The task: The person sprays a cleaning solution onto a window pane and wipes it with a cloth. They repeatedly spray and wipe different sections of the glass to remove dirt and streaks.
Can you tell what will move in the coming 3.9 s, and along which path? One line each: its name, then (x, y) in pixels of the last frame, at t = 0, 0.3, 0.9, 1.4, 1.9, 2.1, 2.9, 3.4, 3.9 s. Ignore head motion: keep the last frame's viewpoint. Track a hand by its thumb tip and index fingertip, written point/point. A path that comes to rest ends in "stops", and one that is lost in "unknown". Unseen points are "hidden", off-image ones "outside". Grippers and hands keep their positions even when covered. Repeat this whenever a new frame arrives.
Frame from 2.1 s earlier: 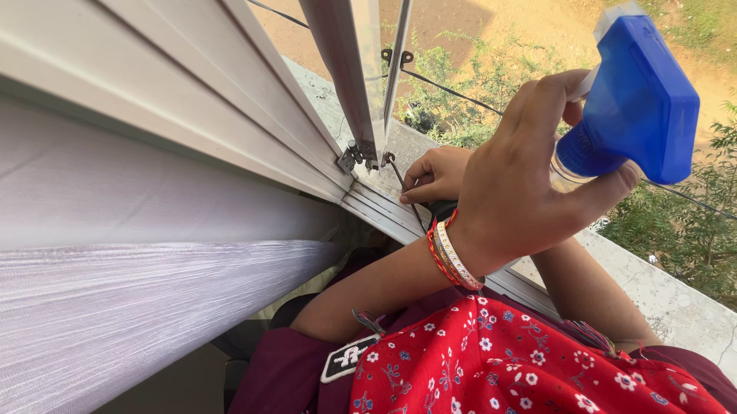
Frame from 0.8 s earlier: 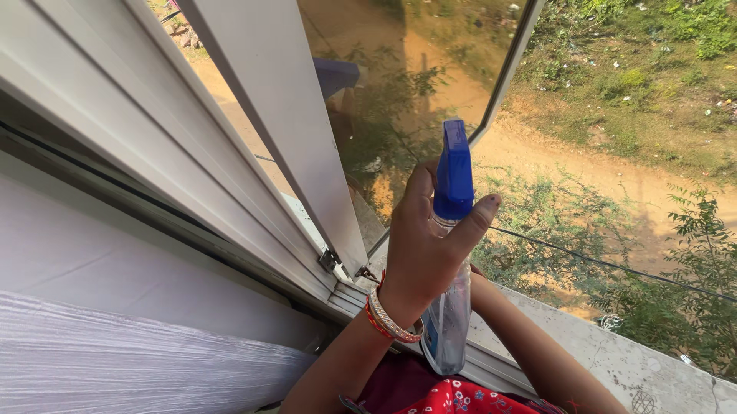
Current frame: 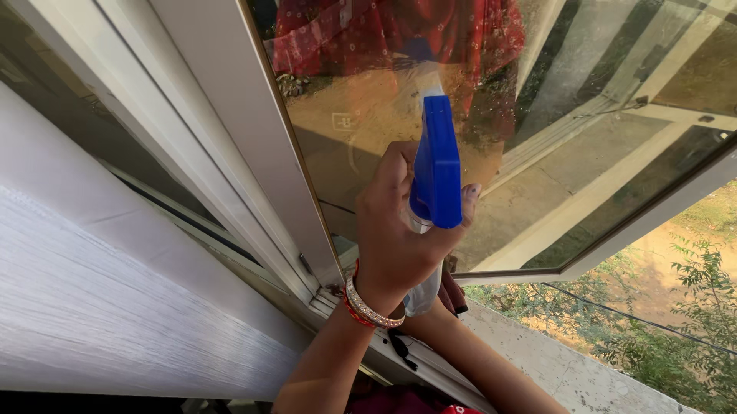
spray bottle with blue trigger head: (432, 201) (439, 198) (537, 189) (548, 230) (516, 244) (462, 219) (363, 240) (472, 255) (361, 260)
maroon cloth with black trim: (450, 293) (447, 288) (539, 305) (645, 309) (702, 281) (727, 201) (724, 95) (634, 184) (565, 251)
white-framed glass window sash: (472, 121) (475, 121) (459, 113) (471, 126) (471, 126) (471, 126) (485, 115) (464, 167) (445, 216)
left hand: (475, 192)/(443, 160) (477, 198)/(452, 154) (567, 210)/(547, 161) (577, 244)/(569, 198) (552, 261)/(542, 211) (499, 225)/(474, 182) (403, 230)/(375, 198) (498, 256)/(480, 213) (389, 247)/(366, 218)
right hand: (371, 302)/(365, 283) (368, 299)/(363, 282) (515, 263)/(524, 261) outside outside (597, 196)/(719, 170) outside unknown

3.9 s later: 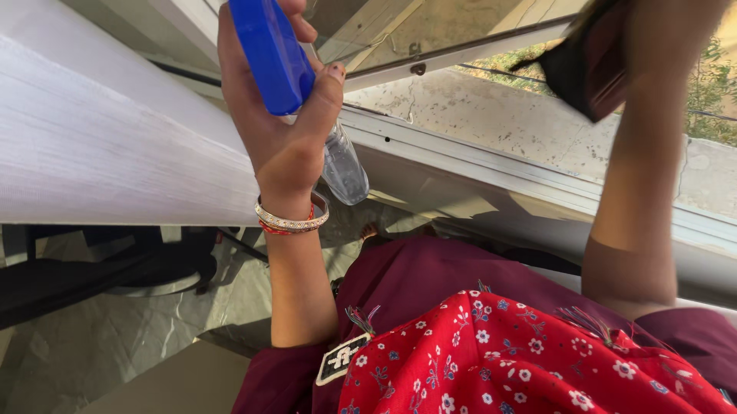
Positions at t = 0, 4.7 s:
maroon cloth with black trim: (587, 63) (451, 107)
white-framed glass window sash: (426, 29) (404, 57)
right hand: (553, 18)/outside (440, 87)/(439, 67)

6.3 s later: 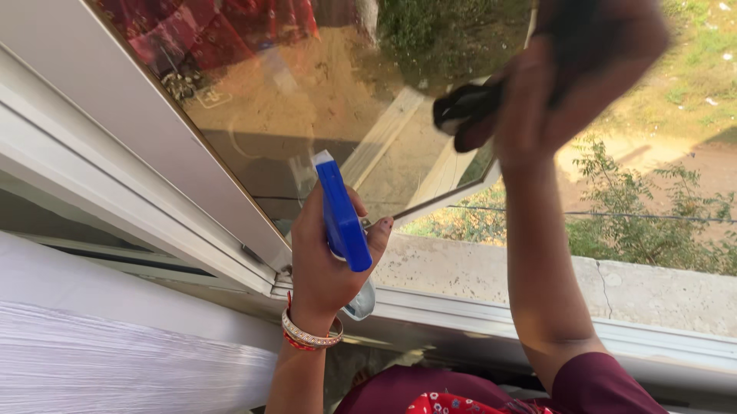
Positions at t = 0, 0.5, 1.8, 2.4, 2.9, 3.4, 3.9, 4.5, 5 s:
spray bottle with blue trigger head: (346, 236) (323, 251) (292, 236) (289, 239) (319, 229) (352, 201) (353, 203) (330, 202) (322, 211)
maroon cloth with black trim: (564, 69) outside outside (365, 79) (416, 62) (500, 81) (422, 125) (372, 147) (487, 119)
white-framed glass window sash: (334, 103) (381, 48) (411, 22) (423, 35) (373, 62) (360, 69) (339, 79) (316, 92) (302, 101)
left hand: (389, 222)/(357, 208) (361, 235)/(334, 217) (327, 230)/(294, 205) (327, 236)/(295, 193) (356, 229)/(329, 196) (387, 204)/(363, 173) (386, 205)/(364, 174) (367, 203)/(337, 172) (359, 211)/(333, 183)
right hand: (520, 62)/(562, 23) outside (234, 24)/outside (324, 91)/(326, 34) (362, 83)/(408, 15) (502, 55)/(551, 18) (381, 147)/(391, 111) (354, 166)/(344, 146) (501, 91)/(545, 50)

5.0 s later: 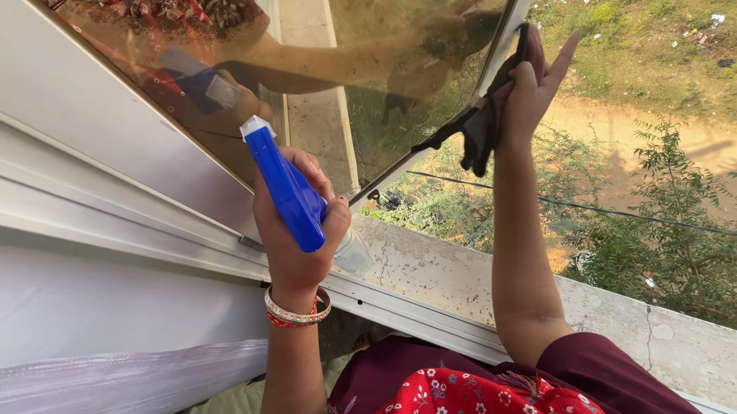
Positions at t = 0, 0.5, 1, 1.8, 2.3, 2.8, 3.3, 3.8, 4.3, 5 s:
spray bottle with blue trigger head: (302, 201) (361, 191) (634, 119) (656, 148) (657, 175) (590, 180) (505, 222) (462, 209) (496, 215) (410, 243)
maroon cloth with black trim: (497, 103) (498, 138) (548, 219) outside outside (576, 89) (558, 146) (518, 202) (531, 146) (606, 38)
white-framed glass window sash: (299, 80) (300, 84) (344, 85) (388, 93) (390, 98) (391, 76) (407, 92) (409, 117) (411, 139) (500, 79)
left hand: (343, 203)/(314, 172) (397, 197)/(381, 140) (655, 139)/(659, 11) (697, 175)/(690, 57) (699, 206)/(691, 90) (634, 214)/(662, 82) (522, 249)/(530, 154) (492, 213)/(463, 140) (519, 236)/(521, 165) (441, 267)/(448, 161)
right hand: (514, 72)/(567, 25) (508, 86)/(496, 74) (537, 150)/(561, 117) (697, 22)/outside (543, 58)/(458, 37) unknown

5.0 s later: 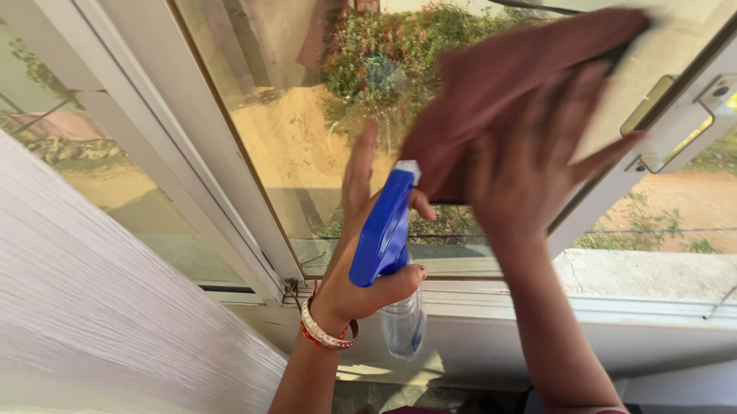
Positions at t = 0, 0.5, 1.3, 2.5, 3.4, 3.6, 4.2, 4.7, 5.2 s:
spray bottle with blue trigger head: (389, 253) (305, 255) (248, 279) (316, 261) (289, 284) (302, 274) (321, 276) (322, 283) (328, 287)
maroon cloth with black trim: (507, 98) (351, 139) (317, 175) (522, 199) (361, 217) (390, 251) (567, 214) (544, 252) (398, 266)
left hand: (417, 270)/(410, 186) (344, 241)/(315, 223) (296, 280)/(277, 245) (346, 254)/(342, 224) (316, 286)/(323, 247) (325, 278)/(325, 243) (350, 274)/(344, 248) (349, 281)/(348, 248) (355, 283)/(354, 262)
right hand: (485, 135)/(544, 87) (311, 176)/(336, 102) (291, 212)/(288, 166) (472, 209)/(555, 194) (333, 248)/(334, 222) (348, 278)/(337, 256) (510, 232)/(598, 198) (495, 262)/(576, 245) (376, 281)/(387, 256)

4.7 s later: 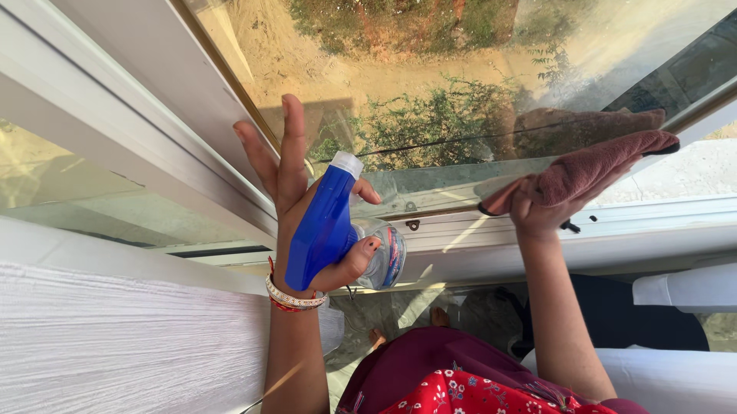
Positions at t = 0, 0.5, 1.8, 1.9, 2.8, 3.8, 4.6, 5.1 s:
spray bottle with blue trigger head: (343, 236) (350, 240) (330, 240) (334, 227) (411, 239) (461, 267) (449, 255) (408, 245)
maroon cloth with black trim: (587, 170) (414, 198) (583, 58) (622, 66) (633, 105) (614, 113) (608, 135) (582, 150)
left hand: (377, 232)/(368, 190) (385, 234)/(376, 206) (379, 226)/(344, 191) (395, 213)/(366, 166) (459, 235)/(439, 219) (483, 282)/(471, 249) (468, 268)/(448, 245) (439, 248)/(420, 232)
right hand: (527, 186)/(627, 160) (389, 216)/(401, 189) (527, 69)/(588, 14) (576, 79)/(615, 45) (577, 124)/(592, 108) (563, 136)/(647, 108) (560, 138)/(654, 107) (519, 163)/(631, 145)

